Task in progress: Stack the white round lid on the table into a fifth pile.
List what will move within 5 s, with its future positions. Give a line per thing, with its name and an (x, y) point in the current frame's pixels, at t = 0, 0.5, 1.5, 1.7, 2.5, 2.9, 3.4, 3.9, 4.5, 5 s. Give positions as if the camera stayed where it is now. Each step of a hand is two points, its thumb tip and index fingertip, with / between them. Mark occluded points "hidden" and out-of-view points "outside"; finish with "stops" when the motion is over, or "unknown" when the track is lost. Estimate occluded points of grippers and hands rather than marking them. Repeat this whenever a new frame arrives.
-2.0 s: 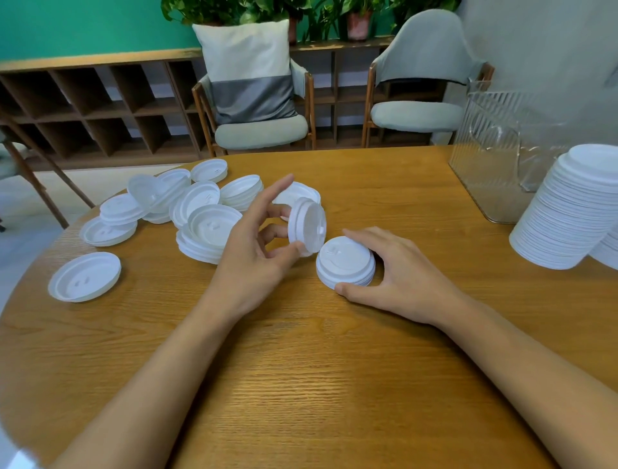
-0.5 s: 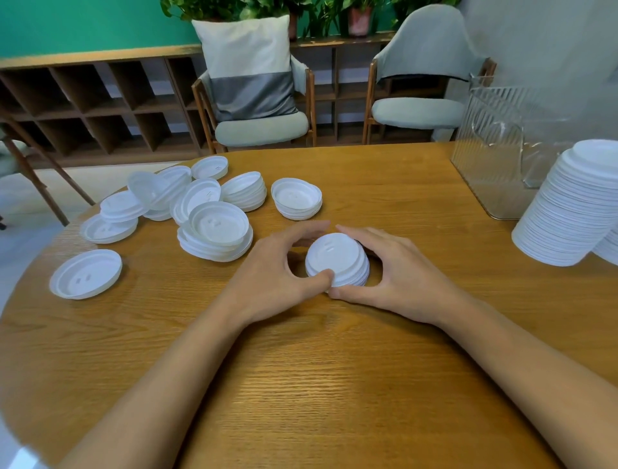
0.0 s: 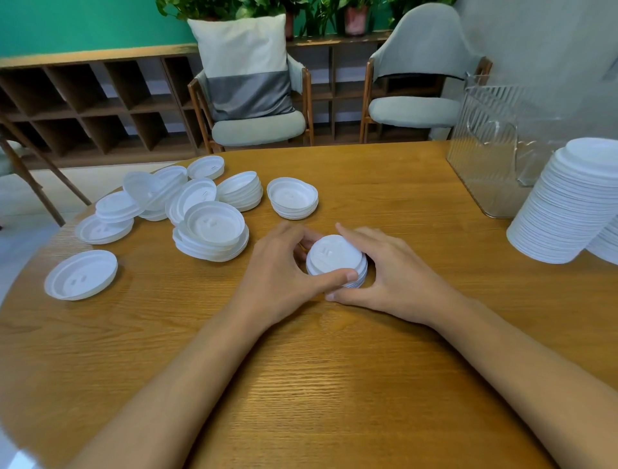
white round plastic lid: (336, 256) (347, 250) (347, 250) (347, 250) hidden hidden hidden hidden hidden hidden
white round plastic lid: (293, 194) (293, 194) (300, 200) (314, 218) (342, 242) (343, 241) (345, 243) (356, 239) stops
white round plastic lid: hidden hidden hidden (291, 196) (291, 196) (291, 196) (291, 196) (291, 196) (293, 203) (336, 221)
left hand: (354, 276)/(330, 246) (312, 234)/(314, 217) (291, 210)/(289, 184) (300, 219)/(302, 186) (338, 255)/(333, 210) (360, 260)/(340, 228) (367, 266)/(332, 240) (307, 211)/(311, 206) (295, 226)/(298, 201) (329, 226)/(323, 199)
right hand: (328, 296)/(336, 220) (328, 287)/(338, 219) (337, 279)/(350, 218) (337, 278)/(350, 206) (336, 279)/(343, 216) (331, 290)/(343, 212) (331, 293)/(345, 217) (332, 278)/(348, 212) (342, 274)/(350, 213) (339, 272)/(351, 195)

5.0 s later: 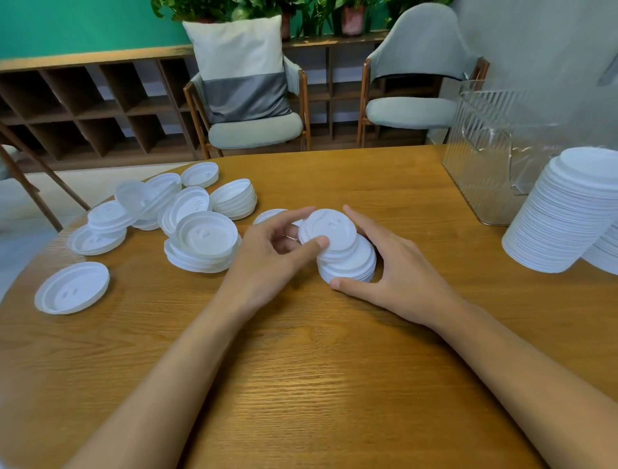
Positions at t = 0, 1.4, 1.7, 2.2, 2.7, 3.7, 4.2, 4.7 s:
white round plastic lid: (328, 233) (343, 254) (344, 253) (344, 253) (344, 253) hidden hidden hidden
white round plastic lid: (271, 219) (271, 219) (271, 219) (287, 223) (307, 222) (336, 255) stops
left hand: (322, 238)/(316, 210) (338, 244)/(333, 242) (292, 245)/(301, 226) (280, 238)/(294, 225) (281, 225)/(273, 179) (335, 284)/(331, 214) (351, 280)/(336, 222) (334, 256)/(327, 223)
right hand: (332, 284)/(344, 206) (329, 287)/(342, 218) (330, 284)/(344, 217) (331, 285)/(344, 219) (333, 284)/(344, 213) (331, 293)/(341, 212) (331, 297)/(342, 215) (328, 294)/(336, 225)

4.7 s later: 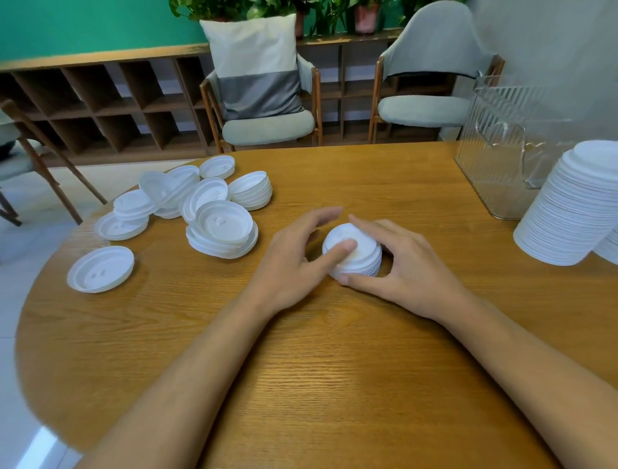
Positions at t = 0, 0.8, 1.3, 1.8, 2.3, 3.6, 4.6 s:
white round plastic lid: (351, 245) (323, 249) (323, 249) (323, 249) hidden hidden hidden
white round plastic lid: (224, 222) (223, 219) (253, 226) (311, 211) (330, 238) (334, 243) (334, 245)
left hand: (349, 243)/(341, 212) (227, 258)/(229, 244) (254, 246)/(246, 236) (299, 221)/(285, 175) (335, 246)/(310, 232) (365, 257)/(313, 239) (360, 262)/(327, 228)
right hand: (342, 279)/(350, 215) (296, 281)/(301, 222) (305, 279)/(309, 223) (327, 276)/(335, 208) (329, 270)/(336, 208) (325, 284)/(337, 213) (333, 280)/(331, 233)

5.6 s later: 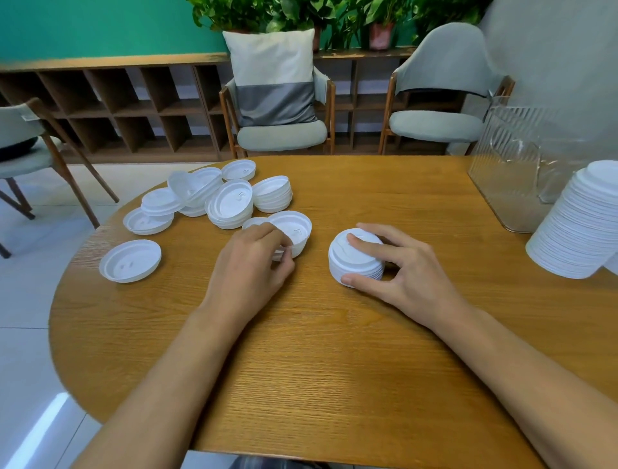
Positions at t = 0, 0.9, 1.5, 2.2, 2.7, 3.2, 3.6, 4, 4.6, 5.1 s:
white round plastic lid: (288, 228) (350, 226) (359, 240) (357, 245) (336, 248) (336, 248) (336, 248) hidden hidden hidden
white round plastic lid: (254, 225) (254, 225) (254, 225) (254, 225) (252, 234) (282, 226) (314, 225) (330, 242) stops
left hand: (285, 253)/(287, 248) (349, 243)/(337, 208) (368, 262)/(346, 227) (372, 265)/(344, 222) (259, 257)/(265, 245) (286, 246)/(286, 220) (298, 240)/(292, 207) (329, 252)/(308, 235) (342, 261)/(321, 224) (340, 258)/(319, 231)
right hand: (349, 280)/(348, 240) (345, 275)/(366, 203) (352, 277)/(364, 209) (348, 280)/(358, 220) (319, 286)/(330, 223) (324, 281)/(337, 222) (323, 274)/(334, 217) (325, 275)/(336, 217) (322, 280)/(339, 208) (322, 281)/(333, 219)

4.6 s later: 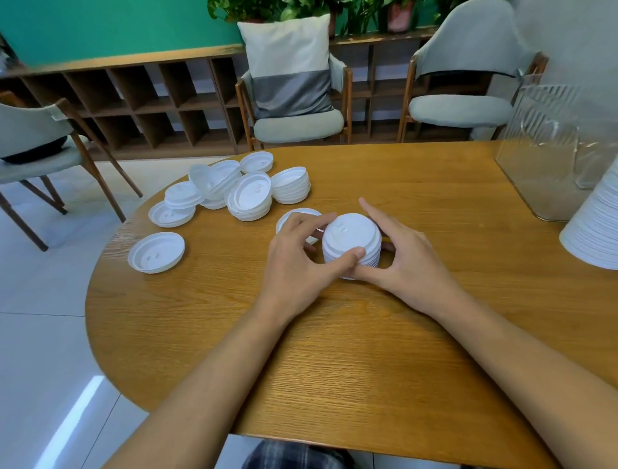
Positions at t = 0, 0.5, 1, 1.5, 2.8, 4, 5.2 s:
white round plastic lid: (298, 221) (298, 221) (300, 229) (310, 211) (348, 234) (285, 243) (285, 243)
white round plastic lid: (156, 251) (156, 251) (156, 251) (156, 251) (156, 251) (158, 252) (331, 221)
left hand: (362, 251)/(340, 215) (359, 249)/(338, 221) (313, 248)/(300, 239) (312, 220)/(293, 184) (355, 250)/(337, 212) (195, 262)/(179, 238) (322, 199)/(323, 196)
right hand: (342, 271)/(358, 198) (341, 272)/(352, 210) (345, 269)/(358, 206) (342, 264)/(356, 206) (340, 271)/(350, 205) (275, 280)/(283, 217) (336, 260)/(351, 189)

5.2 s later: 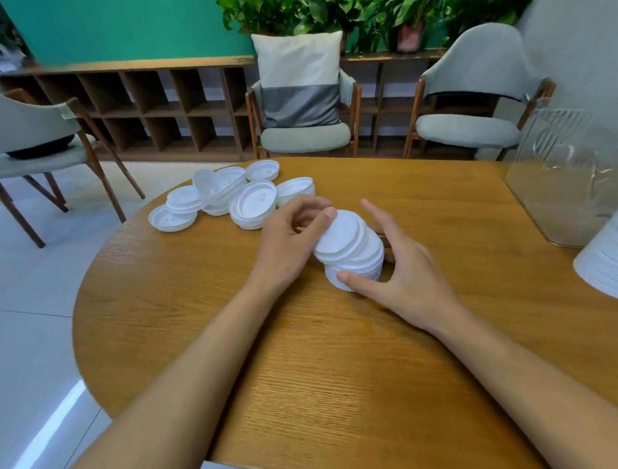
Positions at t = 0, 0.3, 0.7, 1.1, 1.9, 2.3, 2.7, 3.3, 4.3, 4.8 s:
white round plastic lid: (339, 235) (339, 237) (350, 239) (352, 240) (354, 240) (354, 240) (354, 240) (354, 240) hidden hidden
white round plastic lid: (256, 200) (256, 200) (256, 200) (256, 200) (256, 200) (265, 201) (308, 213) (353, 221) (363, 237) (363, 236)
left hand: (329, 212)/(330, 209) (355, 232)/(341, 227) (350, 266)/(347, 213) (364, 258)/(347, 215) (277, 210)/(272, 197) (273, 222)/(273, 218) (308, 224)/(311, 216) (323, 228)/(334, 204) (370, 256)/(356, 217) (289, 233)/(298, 215)
right hand: (341, 276)/(360, 202) (338, 277)/(351, 215) (342, 274)/(359, 205) (339, 281)/(353, 211) (340, 279)/(353, 214) (341, 281)/(351, 215) (352, 277)/(364, 217) (352, 271)/(371, 200) (351, 273)/(368, 209) (350, 272)/(366, 208)

